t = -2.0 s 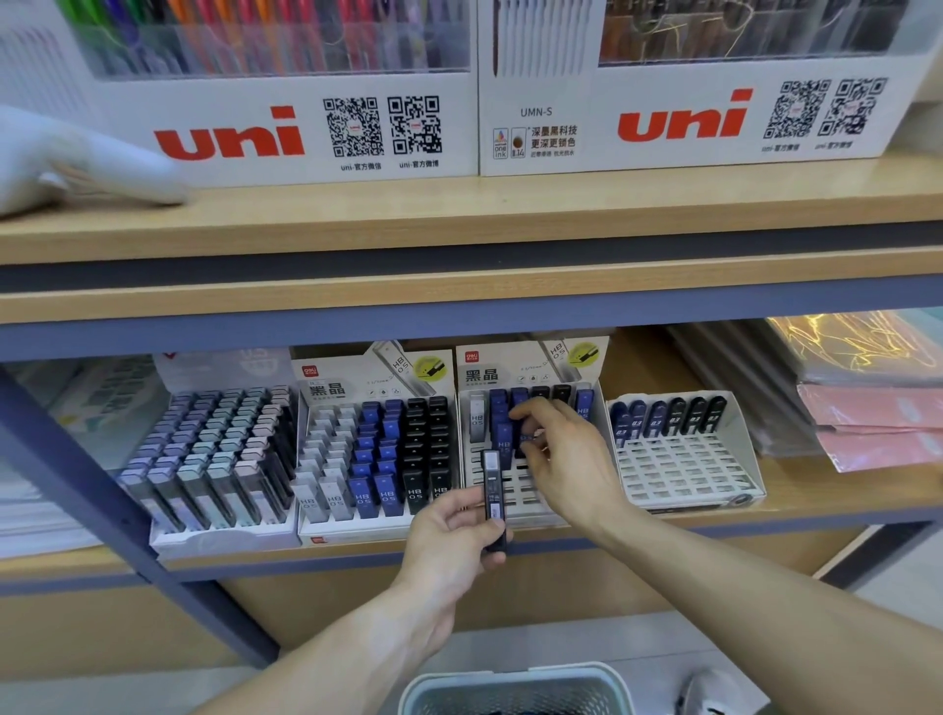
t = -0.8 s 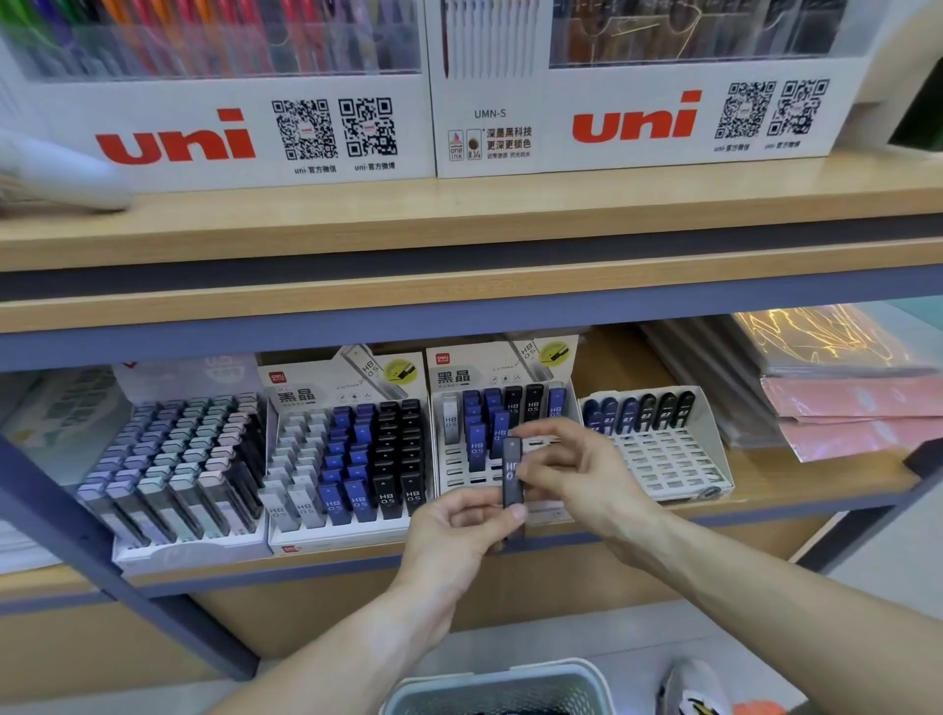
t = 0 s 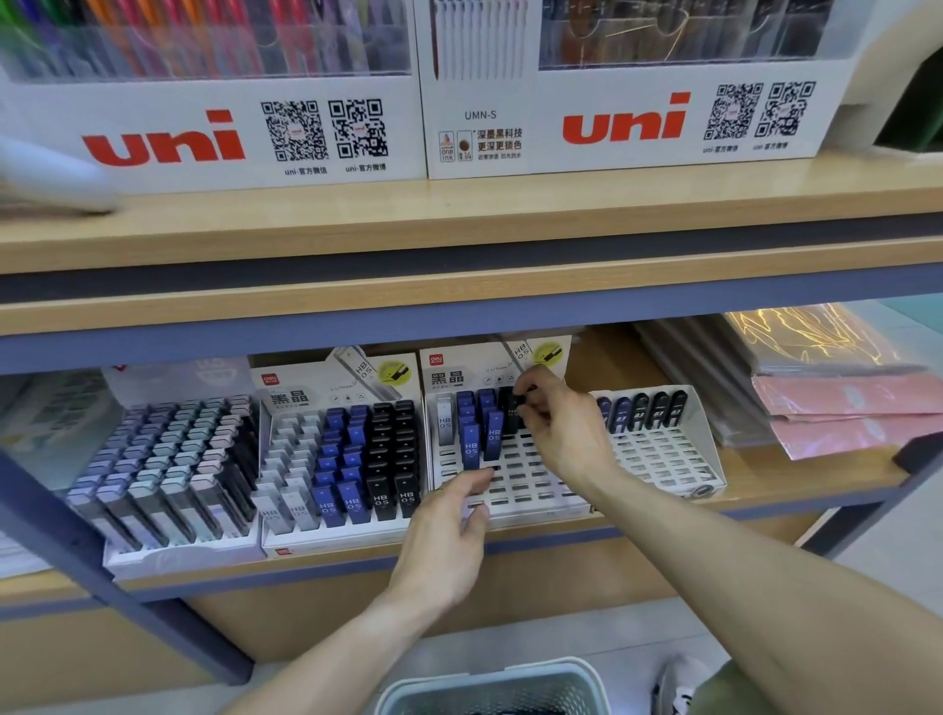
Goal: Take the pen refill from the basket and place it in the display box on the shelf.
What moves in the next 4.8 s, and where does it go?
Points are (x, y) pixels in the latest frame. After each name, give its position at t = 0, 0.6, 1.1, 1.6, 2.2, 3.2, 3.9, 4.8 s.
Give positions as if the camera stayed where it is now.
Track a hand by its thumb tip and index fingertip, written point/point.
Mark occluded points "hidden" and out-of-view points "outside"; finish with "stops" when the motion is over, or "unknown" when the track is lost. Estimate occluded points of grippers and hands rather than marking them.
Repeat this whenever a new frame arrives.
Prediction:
black lead refill case: hidden hidden hidden hidden hidden hidden outside (493, 486)
blue lead refill case: hidden hidden hidden hidden hidden hidden outside (413, 500)
left hand: (480, 501)/(493, 461) (479, 504)/(489, 460) outside/(486, 656) outside outside outside outside (468, 498)/(459, 488)
right hand: (530, 407)/(519, 392) (527, 429)/(516, 389) outside/(525, 682) outside outside outside outside (498, 481)/(494, 482)

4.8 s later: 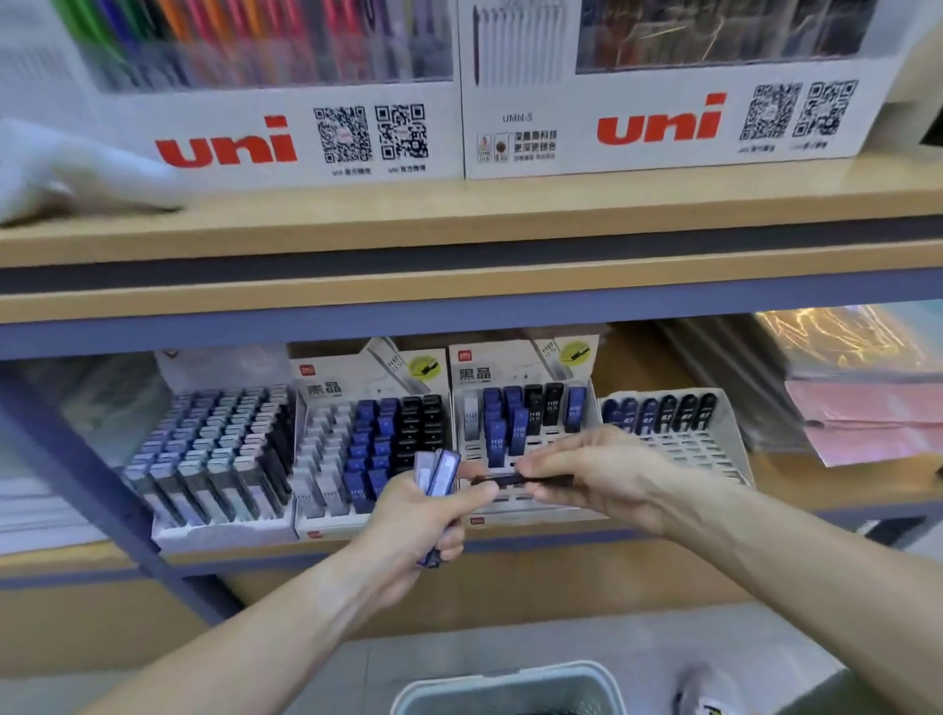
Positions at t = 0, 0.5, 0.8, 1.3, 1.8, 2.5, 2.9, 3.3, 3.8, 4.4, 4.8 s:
black lead refill case: (519, 479) (521, 457) (538, 440) (573, 408) (555, 410) (555, 409) (553, 406) stops
blue lead refill case: (441, 489) (462, 499) (466, 498) (499, 494) (517, 485) (517, 486) (521, 482) (536, 454) (540, 477) (536, 429) (524, 433)
clear gray lead refill case: (424, 472) (449, 475) (451, 472) (474, 486) (496, 499) (498, 501) (493, 504) (487, 509) (480, 502) (494, 500) (492, 498)
clear gray lead refill case: hidden hidden hidden hidden hidden hidden hidden hidden (467, 467) (490, 532) (478, 524)
black lead refill case: hidden hidden hidden hidden (489, 517) (490, 514) (484, 509) (476, 515) (465, 509) (477, 521) (466, 521)
left hand: (493, 490)/(485, 480) (509, 479)/(496, 484) (516, 475)/(511, 482) (514, 469)/(519, 477) (530, 463)/(518, 475) (523, 478)/(524, 481) (531, 475)/(521, 474) (517, 466)/(517, 472) (517, 465)/(504, 464) (495, 484)/(523, 483) (489, 481)/(507, 486)
right hand: (524, 474)/(520, 476) (537, 451)/(532, 414) (549, 424)/(552, 401) (580, 403)/(577, 390) (565, 415)/(556, 401) (576, 408)/(559, 390) (551, 410)/(553, 403) (541, 441)/(544, 428) (552, 490)/(538, 445) (543, 429)/(539, 392) (530, 431)/(524, 404)

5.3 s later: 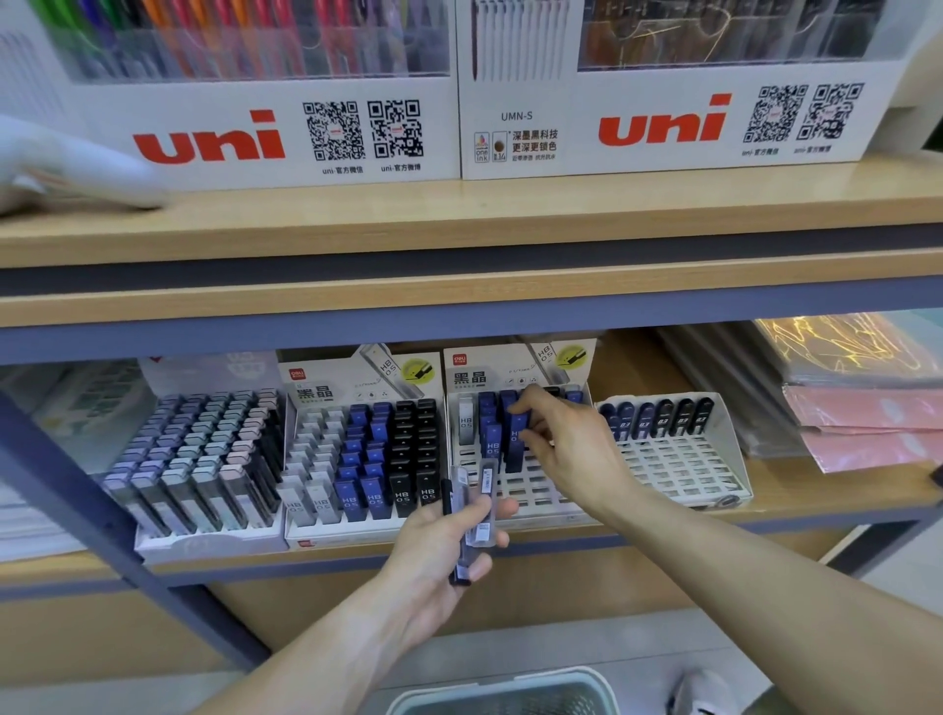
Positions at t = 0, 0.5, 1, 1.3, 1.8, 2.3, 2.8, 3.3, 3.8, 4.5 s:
clear gray lead refill case: (483, 504) (489, 498) (502, 484) (479, 499) (479, 447) (465, 426) (463, 425) (461, 427) (462, 424) (463, 419)
clear gray lead refill case: (461, 523) (459, 516) (447, 505) (426, 484) (428, 491) (434, 497) (432, 500) (438, 496) (446, 495) (480, 435)
black lead refill case: (449, 531) (448, 519) (434, 510) (414, 492) (416, 523) (418, 531) stops
left hand: (488, 504)/(491, 500) (487, 499)/(485, 503) (485, 505)/(486, 502) (468, 477)/(464, 482) (437, 467)/(470, 477) (451, 481)/(470, 476) (442, 488)/(445, 500) (441, 482)/(459, 491) (455, 483)/(461, 483) (430, 485)/(473, 500)
right hand: (524, 435)/(514, 415) (504, 442)/(510, 427) (516, 478)/(507, 447) (500, 528)/(493, 496) (485, 430)/(486, 406) (475, 427)/(469, 414) (471, 426)/(465, 410) (474, 421)/(463, 409) (441, 433)/(453, 438) (500, 406)/(498, 387)

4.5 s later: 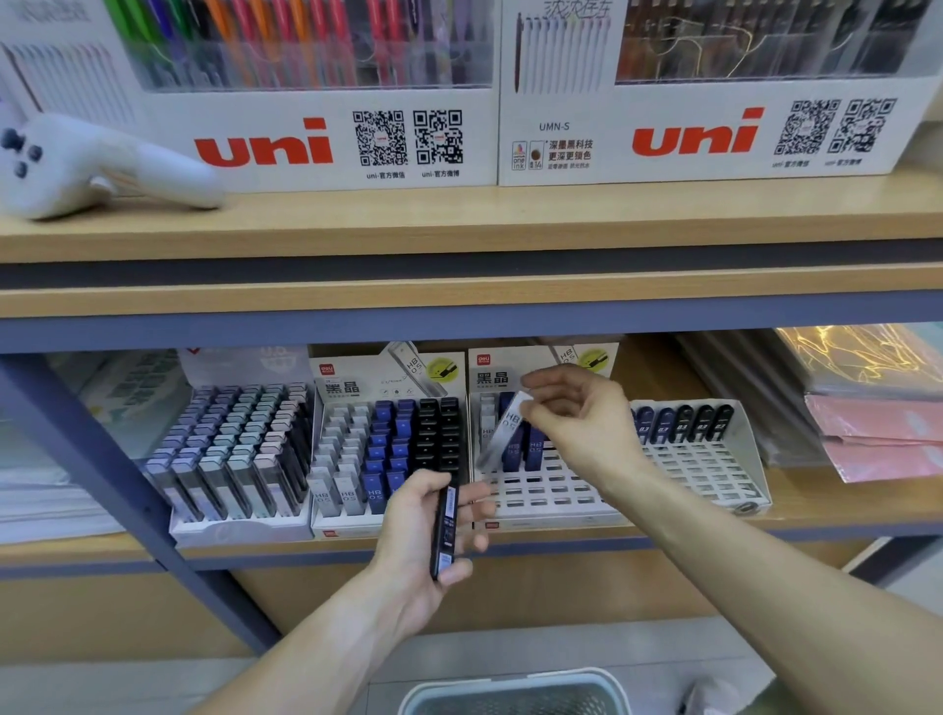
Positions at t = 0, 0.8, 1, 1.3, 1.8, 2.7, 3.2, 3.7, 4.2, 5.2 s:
black lead refill case: (445, 528) (449, 519) (456, 514) (487, 517) (511, 490) (588, 413) (553, 422) stops
left hand: (455, 481)/(496, 496) (450, 485)/(491, 485) (459, 482)/(492, 481) (517, 507)/(503, 471) (519, 489)/(505, 465) (537, 491)/(550, 451) (534, 495)/(539, 450) (529, 511)/(541, 466) outside/(498, 709) outside
right hand: (524, 406)/(523, 388) (500, 425)/(485, 411) (497, 421)/(484, 406) (497, 463)/(500, 454) (533, 495)/(536, 475) (602, 404)/(601, 387) (567, 422)/(558, 406) (564, 457)/(561, 427) outside outside

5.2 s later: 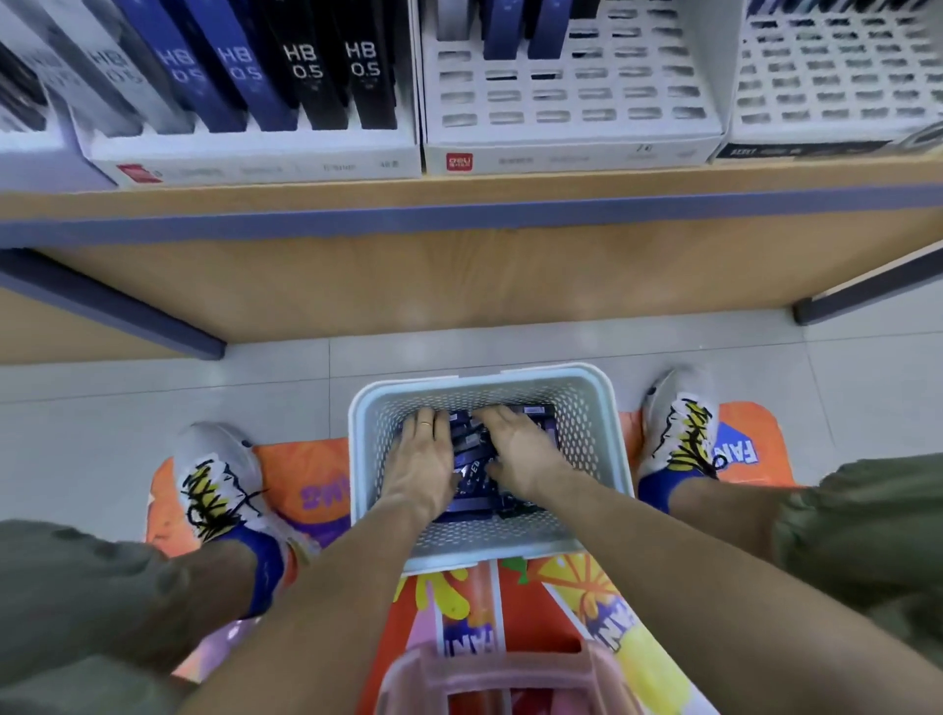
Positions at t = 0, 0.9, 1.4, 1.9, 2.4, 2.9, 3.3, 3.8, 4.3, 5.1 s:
black lead refill case: hidden hidden hidden (505, 522) (513, 495) (556, 441) (578, 332) outside outside outside
black lead refill case: hidden hidden hidden hidden hidden (561, 447) (582, 348) outside outside outside
blue lead refill case: hidden hidden (502, 422) (479, 382) (432, 409) (446, 395) (508, 290) outside outside outside
gray and black refill case bunch: hidden hidden (465, 497) (466, 423) (448, 446) (449, 450) (471, 369) (497, 42) (464, 40) (434, 65)
left hand: (457, 473)/(442, 407) (471, 452)/(457, 442) (504, 437)/(485, 415) (490, 383)/(486, 401) (442, 396)/(453, 415) (468, 399)/(465, 413) (535, 313)/(525, 333) outside outside outside
right hand: (496, 463)/(479, 406) (482, 444)/(477, 430) (508, 437)/(502, 422) (484, 512)/(468, 501) (481, 497)/(503, 511) (536, 435)/(529, 433) (563, 311)/(540, 321) outside outside outside

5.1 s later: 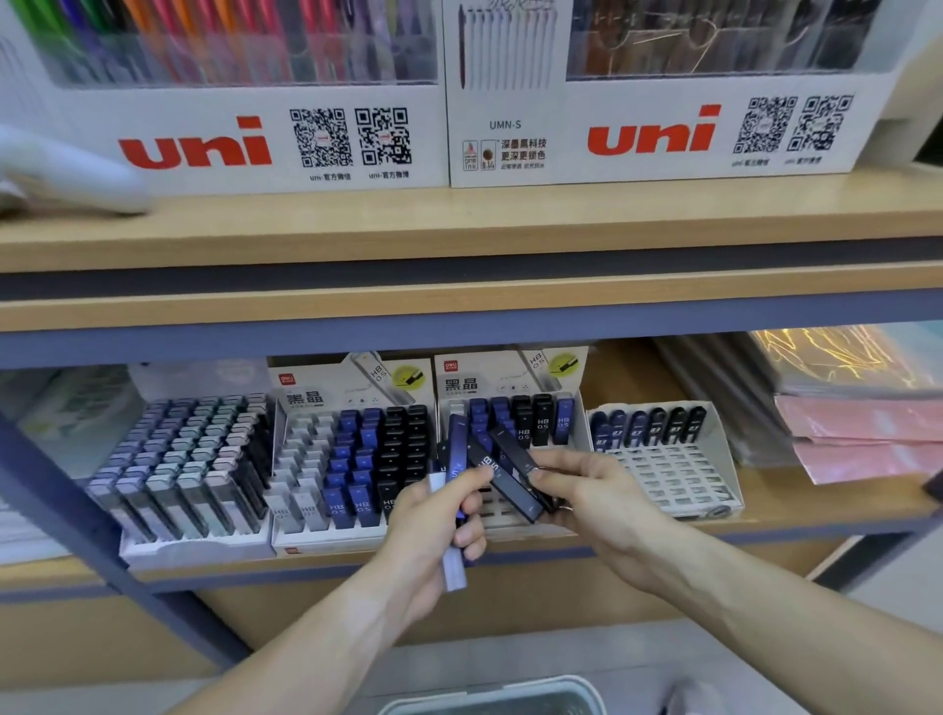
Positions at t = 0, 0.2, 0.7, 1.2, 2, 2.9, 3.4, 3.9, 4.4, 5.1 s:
black lead refill case: (525, 464) (516, 467) (565, 438) (549, 422) stops
black lead refill case: (510, 489) (509, 492) (520, 491) (528, 501) (529, 502) (548, 475) (535, 434) (525, 438) stops
blue lead refill case: (457, 460) (460, 460) (473, 459) (483, 470) (486, 471) (483, 476) (481, 477) (484, 484) (502, 486) (519, 517)
gray and black refill case bunch: (446, 525) (447, 526) (456, 526) (464, 532) (465, 535) (464, 541) (462, 545) (462, 546) (467, 547) (446, 540)
left hand: (497, 471)/(471, 494) (497, 471)/(475, 494) (508, 474)/(482, 495) (517, 485)/(490, 505) (519, 485)/(493, 502) (517, 486)/(489, 512) (515, 490)/(488, 513) (518, 492)/(491, 516) (531, 501)/(516, 521) (496, 489)/(488, 509)
right hand: (532, 476)/(517, 462) (536, 491)/(517, 456) (577, 436)/(569, 417) (569, 421)/(561, 403) (567, 427)/(547, 409) (543, 472)/(536, 424) (545, 430)/(547, 409) (539, 438)/(531, 421) (508, 473)/(510, 446) (527, 522)/(528, 508)

